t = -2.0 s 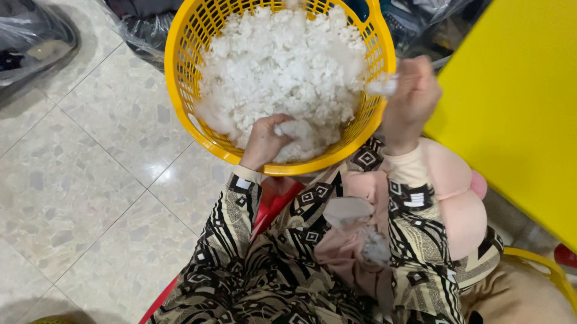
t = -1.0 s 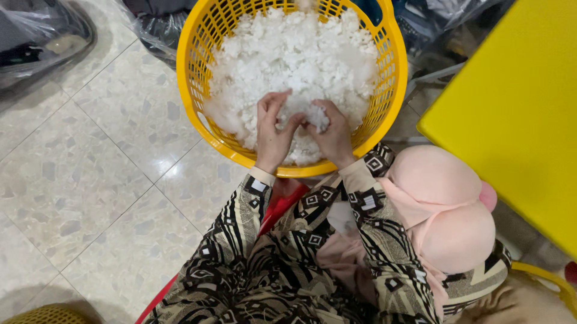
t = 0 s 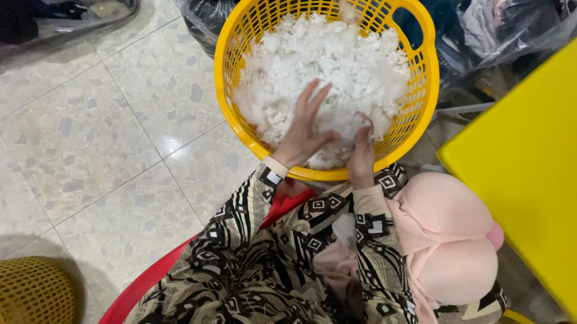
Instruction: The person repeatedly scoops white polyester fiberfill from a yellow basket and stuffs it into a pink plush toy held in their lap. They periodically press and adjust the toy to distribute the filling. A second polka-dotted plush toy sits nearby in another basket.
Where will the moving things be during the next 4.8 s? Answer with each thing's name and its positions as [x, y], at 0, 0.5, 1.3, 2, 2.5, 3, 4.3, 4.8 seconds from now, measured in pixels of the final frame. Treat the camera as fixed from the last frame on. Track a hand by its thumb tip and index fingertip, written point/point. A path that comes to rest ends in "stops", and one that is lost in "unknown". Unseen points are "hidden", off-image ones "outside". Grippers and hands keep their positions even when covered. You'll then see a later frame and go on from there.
white fiberfill clump: [347, 128] [337, 123] [314, 113] [332, 117] [341, 129] [369, 129] [314, 120] [339, 129]
left hand: [339, 136]/[326, 85] [338, 134]/[335, 113] [322, 125]/[316, 106] [319, 110]/[322, 96] [328, 125]/[327, 117] [282, 93]/[275, 86] [318, 131]/[316, 113] [334, 129]/[329, 107]
right hand: [364, 130]/[352, 124] [355, 130]/[358, 114] [343, 137]/[345, 129] [321, 141]/[359, 100] [333, 134]/[341, 118] [358, 128]/[369, 116] [404, 129]/[413, 125] [338, 142]/[346, 115]

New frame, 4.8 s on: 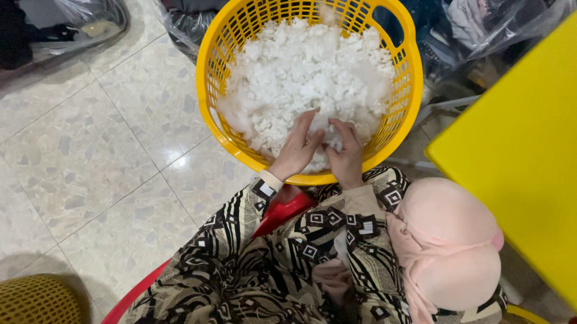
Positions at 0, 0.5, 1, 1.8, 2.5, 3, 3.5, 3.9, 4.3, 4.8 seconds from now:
white fiberfill clump: [325, 131] [318, 137] [333, 137] [318, 135] [292, 119] [279, 115] [300, 123] [292, 125] [290, 124] [327, 121]
left hand: [319, 133]/[313, 111] [305, 122]/[306, 119] [294, 78]/[281, 43] [320, 147]/[318, 123] [306, 115]/[305, 108] [267, 103]/[281, 95] [313, 118]/[309, 121] [304, 117]/[305, 120] [290, 112]/[301, 112] [320, 125]/[320, 104]
right hand: [324, 145]/[330, 118] [322, 146]/[321, 134] [321, 137]/[327, 126] [334, 138]/[334, 127] [353, 139]/[356, 139] [349, 144]/[356, 126] [346, 141]/[343, 136] [401, 81]/[405, 73] [320, 112]/[346, 70] [328, 131]/[326, 111]

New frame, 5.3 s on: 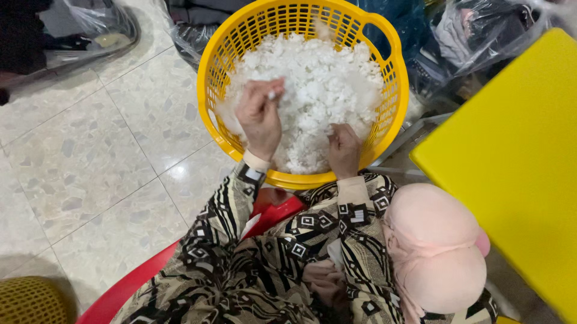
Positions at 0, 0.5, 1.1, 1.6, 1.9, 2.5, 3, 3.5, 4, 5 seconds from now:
white fiberfill clump: [332, 133] [360, 127] [335, 126] [339, 129] [355, 128] [321, 123] [317, 132] [296, 125] [311, 125] hidden
left hand: [275, 93]/[280, 84] [321, 122]/[317, 100] [330, 136]/[327, 122] [320, 126]/[324, 119] [241, 81]/[239, 74] [325, 135]/[319, 108] [318, 136]/[315, 129] [302, 131]/[295, 113] [311, 140]/[295, 98] [284, 112]/[277, 79]
right hand: [332, 134]/[331, 125] [353, 125]/[355, 119] [338, 129]/[342, 109] [337, 135]/[339, 126] [345, 130]/[352, 123] [338, 131]/[336, 111] [374, 122]/[378, 116] [320, 94]/[346, 52] [322, 124]/[326, 107] [358, 183]/[370, 147]

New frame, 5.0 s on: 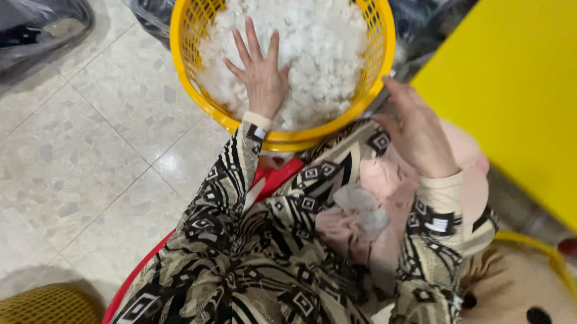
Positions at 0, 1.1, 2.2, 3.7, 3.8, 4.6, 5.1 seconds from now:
pink plush toy: [401, 196] [444, 190] [439, 183] [437, 175] [436, 177] [427, 196] [456, 137]
white fiberfill clump: hidden hidden hidden [417, 209] [413, 210] [473, 160] [352, 35]
left hand: [286, 67]/[273, 30] [384, 187]/[392, 167] [382, 208]/[387, 152] [409, 216]/[423, 199] [406, 213]/[422, 201] [470, 161]/[477, 141] [356, 28]/[351, 16]
right hand: [380, 117]/[388, 76] [387, 207]/[391, 196] [396, 211]/[410, 195] [405, 230]/[439, 201] [401, 234]/[438, 195] [400, 213]/[455, 175] [350, 87]/[402, 11]

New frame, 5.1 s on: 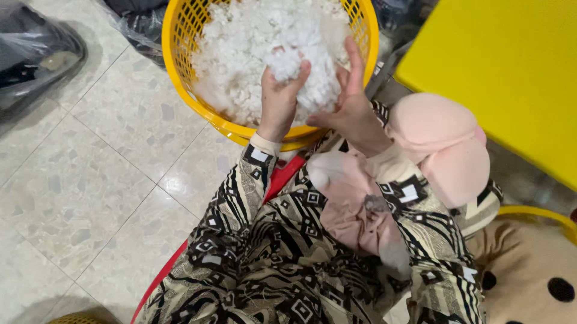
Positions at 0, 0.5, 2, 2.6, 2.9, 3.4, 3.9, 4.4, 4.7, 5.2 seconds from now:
white fiberfill clump: [305, 72] [272, 82] [238, 96] [280, 74] [280, 77] [247, 83] [305, 75] [308, 82] [354, 60] [316, 83]
left hand: [308, 64]/[302, 52] [254, 68]/[246, 59] [226, 81]/[230, 76] [289, 77]/[278, 62] [290, 80]/[285, 73] [243, 73]/[235, 69] [274, 79]/[286, 60] [278, 69]/[279, 67] [217, 67]/[218, 68] [322, 95]/[309, 66]
right hand: [310, 122]/[348, 44] [285, 98]/[271, 73] [349, 40]/[352, 35] [305, 79]/[299, 57] [315, 67]/[314, 62] [312, 75]/[328, 33] [295, 88]/[296, 52] [304, 92]/[303, 71] [335, 56]/[349, 48] [308, 88]/[317, 76]

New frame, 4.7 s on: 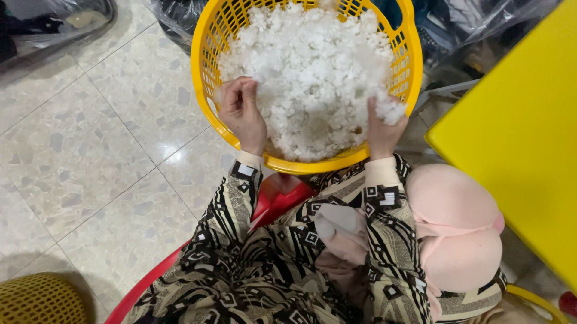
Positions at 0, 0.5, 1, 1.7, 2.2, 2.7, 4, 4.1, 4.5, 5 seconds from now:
white fiberfill clump: [389, 110] [345, 124] [350, 118] [341, 124] [323, 118] [361, 114] [301, 117] [264, 91] [273, 90] [316, 120]
left hand: [253, 82]/[253, 82] [348, 141]/[344, 109] [293, 96]/[294, 93] [344, 146]/[337, 100] [301, 106]/[308, 99] [283, 96]/[266, 61] [308, 115]/[307, 110] [276, 88]/[272, 82] [288, 87]/[279, 67] [327, 132]/[332, 115]
right hand: [371, 100]/[387, 96] [335, 123]/[348, 113] [352, 116]/[353, 111] [332, 124]/[344, 102] [326, 124]/[329, 116] [349, 112]/[352, 110] [395, 96]/[394, 98] [393, 96]/[393, 97] [320, 124]/[342, 85] [333, 115]/[331, 111]

